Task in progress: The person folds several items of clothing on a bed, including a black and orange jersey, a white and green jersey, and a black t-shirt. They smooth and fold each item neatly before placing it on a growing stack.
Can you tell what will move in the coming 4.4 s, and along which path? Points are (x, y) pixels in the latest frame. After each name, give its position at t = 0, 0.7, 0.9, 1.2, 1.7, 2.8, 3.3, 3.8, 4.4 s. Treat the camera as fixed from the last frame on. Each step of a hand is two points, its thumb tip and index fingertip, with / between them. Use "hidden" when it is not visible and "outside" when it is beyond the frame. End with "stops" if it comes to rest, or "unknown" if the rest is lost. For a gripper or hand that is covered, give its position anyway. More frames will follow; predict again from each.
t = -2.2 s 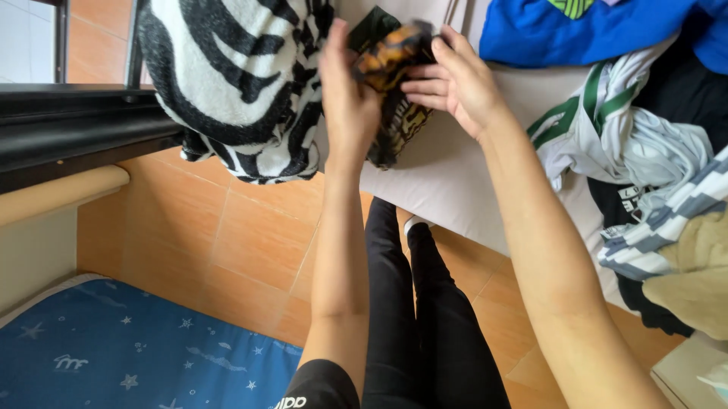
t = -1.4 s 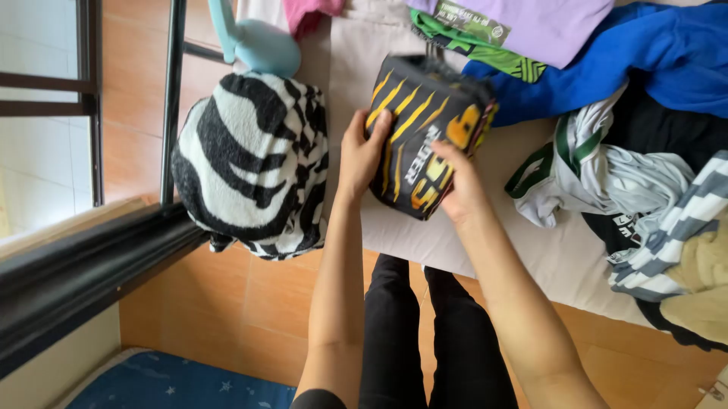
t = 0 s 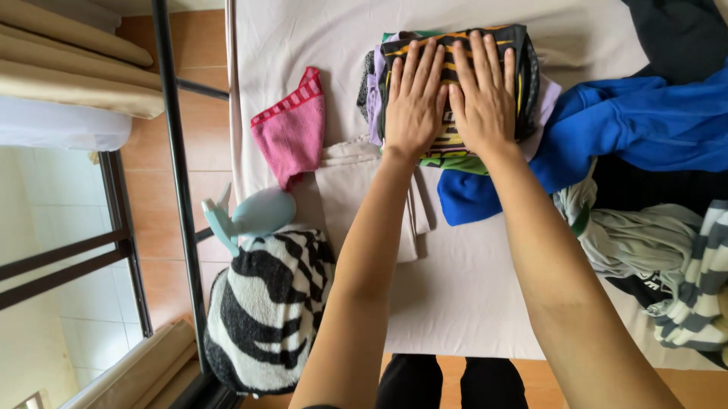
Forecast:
white and green jersey: (623, 236) (623, 236) (623, 236) (623, 236) (579, 250) (549, 299) (529, 303) (526, 319) (526, 347)
left hand: (444, 83)/(437, 41) (442, 104)/(440, 71) (442, 106)/(439, 70) (446, 127)/(434, 91) (621, 344)/(586, 294) outside outside outside outside
right hand: (449, 86)/(458, 43) (453, 86)/(489, 42) (457, 118)/(501, 78) (531, 204)/(585, 180) (669, 344)/(663, 335) outside/(717, 400) outside outside outside

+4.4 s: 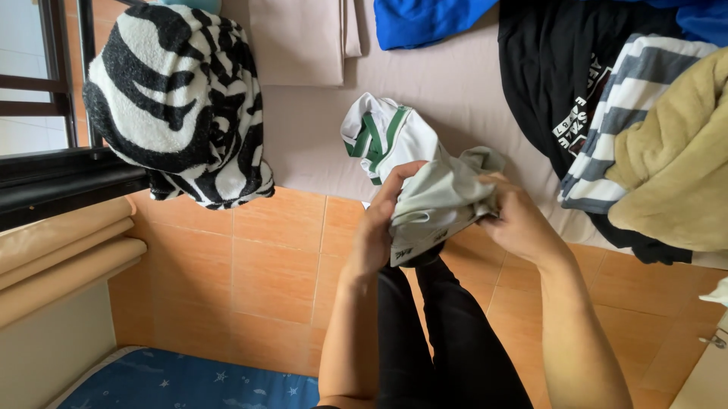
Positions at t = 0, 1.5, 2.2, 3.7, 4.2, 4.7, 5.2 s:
white and green jersey: (423, 182) (424, 180) (445, 136) (400, 195) (335, 296) outside outside
left hand: (398, 205)/(425, 165) (404, 196)/(415, 180) (413, 195)/(391, 169) (284, 358)/(293, 330) outside outside outside
right hand: (477, 222)/(473, 200) (469, 172)/(481, 141) (503, 172)/(502, 97) (387, 270)/(391, 236) (395, 384)/(387, 370) outside outside

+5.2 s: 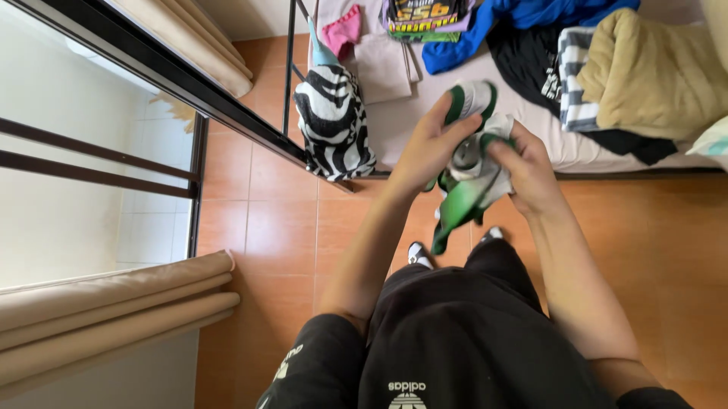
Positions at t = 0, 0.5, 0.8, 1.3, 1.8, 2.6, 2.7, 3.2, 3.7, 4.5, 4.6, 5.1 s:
white and green jersey: (471, 165) (494, 168) (497, 143) (516, 144) (528, 173) (520, 136) (504, 141) (515, 139) (512, 144) (498, 146) (502, 143) (488, 142)
left hand: (474, 117)/(472, 94) (516, 139)/(499, 97) (501, 121)/(472, 84) (544, 89)/(516, 59) (517, 135)/(504, 130) (459, 179)/(431, 150) (462, 171)/(443, 152) (473, 168)/(467, 152) (437, 119)/(435, 118) (499, 109)/(504, 100) (495, 104)/(500, 95) (490, 100)/(495, 91)
right hand: (493, 142)/(485, 122) (526, 127)/(514, 118) (532, 145)/(533, 145) (529, 153)/(509, 152) (586, 88)/(563, 99) (535, 91)/(524, 90) (539, 86)/(530, 87) (574, 76)/(557, 70) (585, 70)/(558, 79) (557, 102)/(528, 109) (545, 118)/(510, 131) (539, 110)/(549, 102)

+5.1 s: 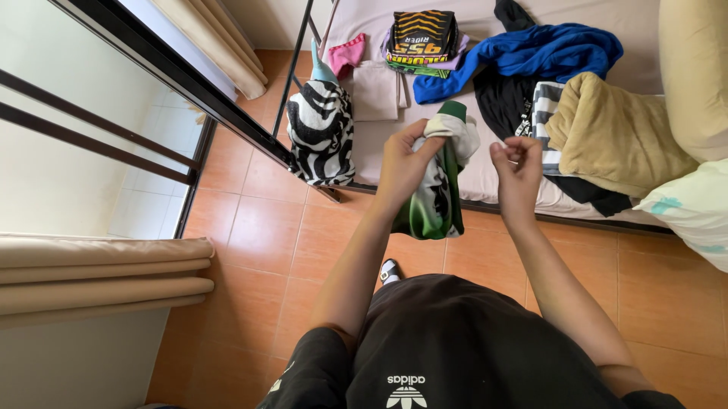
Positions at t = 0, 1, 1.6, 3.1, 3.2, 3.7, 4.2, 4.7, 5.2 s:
white and green jersey: (439, 173) (446, 166) (442, 161) (456, 160) (456, 160) (455, 186) (454, 198) (462, 176) (437, 196)
left hand: (442, 137)/(449, 129) (387, 126)/(378, 104) (349, 117)/(363, 117) (466, 169)/(458, 129) (450, 164)/(447, 136) (448, 158)/(439, 148) (426, 153)/(426, 145) (417, 144)/(410, 138) (427, 130)/(424, 128)
right hand: (491, 151)/(501, 145) (555, 125)/(542, 127) (545, 125)/(560, 103) (488, 155)/(477, 129) (485, 160)/(477, 125) (487, 148)/(493, 145) (480, 173)/(491, 163) (503, 144)/(508, 139) (469, 175)/(462, 174)

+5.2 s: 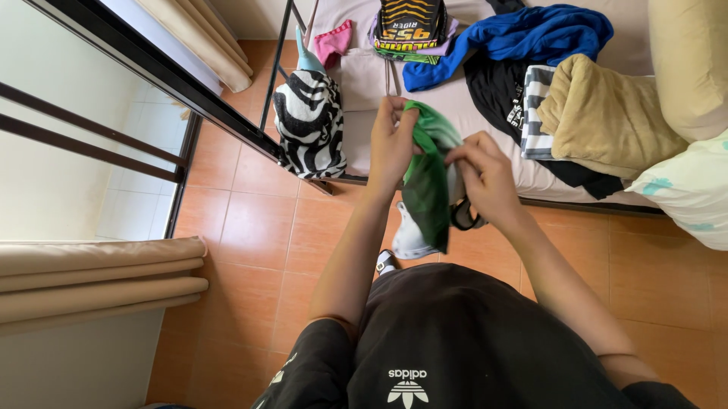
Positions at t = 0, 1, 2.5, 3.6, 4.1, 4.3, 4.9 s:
white and green jersey: (430, 180) (437, 142) (464, 165) (480, 160) (481, 162) (473, 156) (452, 161)
left hand: (418, 111)/(414, 110) (406, 105)/(412, 84) (445, 131)/(438, 127) (461, 161)/(455, 151) (429, 168)/(418, 163) (421, 146)/(418, 150) (377, 122)/(378, 117)
right hand: (462, 157)/(454, 156) (465, 148)/(472, 142) (533, 125)/(519, 123) (501, 132)/(501, 131) (566, 103)/(562, 105) (543, 109)/(544, 114) (496, 152)/(506, 149)

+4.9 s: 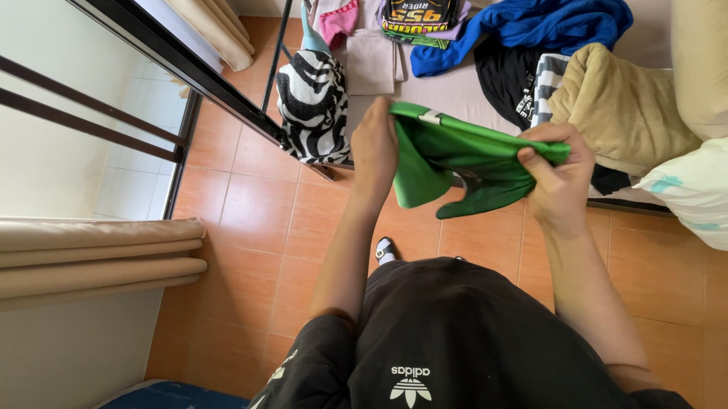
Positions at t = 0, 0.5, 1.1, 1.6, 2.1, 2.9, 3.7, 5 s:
white and green jersey: (466, 157) (483, 160) (412, 151) (442, 138) (448, 156) (492, 152) (481, 161) (454, 103)
left hand: (389, 113)/(390, 108) (416, 144)/(409, 144) (377, 92)/(385, 94) (417, 92)/(420, 87) (373, 109)/(369, 102) (444, 155)/(433, 136) (403, 142)/(391, 132) (413, 86)/(407, 85)
right hand: (514, 151)/(525, 147) (544, 111)/(554, 108) (463, 181)/(461, 176) (430, 192)/(458, 170) (512, 164)/(505, 156) (545, 144)/(544, 133) (564, 140)/(565, 133) (508, 93)/(511, 89)

